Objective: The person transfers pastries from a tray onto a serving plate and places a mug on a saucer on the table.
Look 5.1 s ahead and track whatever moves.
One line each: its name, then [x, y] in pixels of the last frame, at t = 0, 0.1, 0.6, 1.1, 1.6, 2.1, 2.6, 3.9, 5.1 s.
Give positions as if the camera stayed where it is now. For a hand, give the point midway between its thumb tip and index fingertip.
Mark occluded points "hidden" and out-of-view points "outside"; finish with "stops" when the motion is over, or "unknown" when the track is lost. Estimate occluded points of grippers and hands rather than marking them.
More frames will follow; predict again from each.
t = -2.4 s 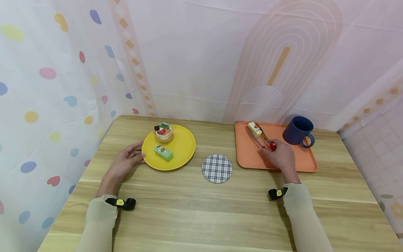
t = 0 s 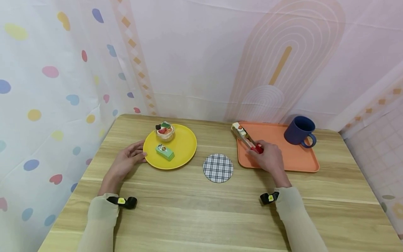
pale yellow cake slice: [239, 130] [238, 130] [229, 131] [218, 133] [206, 135] [195, 135] [185, 138] [180, 142] [180, 142]
red-handled metal tongs: [256, 148] [255, 148] [247, 149] [236, 150] [225, 151] [215, 150] [205, 152] [199, 154] [213, 154]
right hand: [241, 146] [240, 146] [232, 148] [222, 149] [212, 150] [201, 150] [192, 152] [187, 156] [200, 154]

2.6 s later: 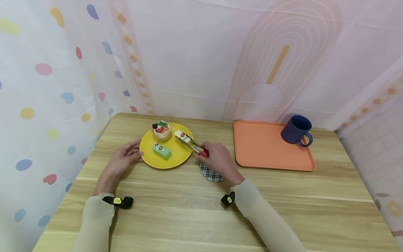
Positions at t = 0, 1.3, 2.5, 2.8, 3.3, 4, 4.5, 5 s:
red-handled metal tongs: [202, 151] [197, 153] [210, 153] [217, 153] [237, 152] [256, 152] [268, 153] [280, 157]
right hand: [189, 152] [184, 155] [197, 154] [204, 152] [222, 150] [242, 148] [254, 150] [265, 153]

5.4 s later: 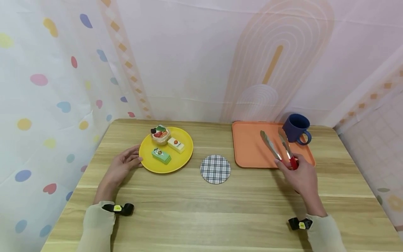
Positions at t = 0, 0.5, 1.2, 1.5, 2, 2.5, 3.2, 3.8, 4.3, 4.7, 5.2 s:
red-handled metal tongs: [287, 160] [296, 166] [299, 174] [298, 176] stops
left hand: [134, 150] [133, 150] [134, 150] [134, 150] [134, 150] [134, 150] [132, 147] [133, 143] [148, 143] [162, 147] [181, 157]
right hand: [273, 157] [282, 163] [285, 175] [285, 175] [284, 179] [283, 182] [286, 173] [289, 167] [292, 159] [294, 152] [297, 143]

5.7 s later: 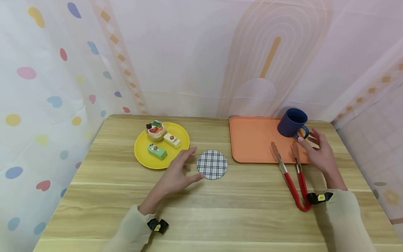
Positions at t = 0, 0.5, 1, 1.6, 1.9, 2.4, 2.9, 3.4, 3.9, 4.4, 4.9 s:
dark blue mug: [293, 122] [293, 122] [293, 122] [292, 123] [292, 123] [291, 123] [291, 120] [289, 118] [283, 119] [275, 121] [267, 125]
right hand: [296, 132] [294, 129] [292, 129] [291, 130] [290, 131] [290, 132] [290, 129] [289, 128] [282, 128] [276, 130] [268, 134]

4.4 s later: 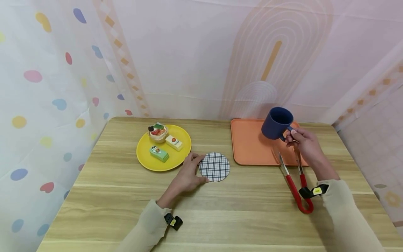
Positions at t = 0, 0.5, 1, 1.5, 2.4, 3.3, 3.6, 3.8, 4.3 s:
dark blue mug: [277, 123] [269, 127] [261, 131] [249, 139] [232, 146] [219, 154] [216, 157] stops
right hand: [278, 132] [270, 136] [263, 141] [252, 148] [236, 155] [222, 163] [220, 165] stops

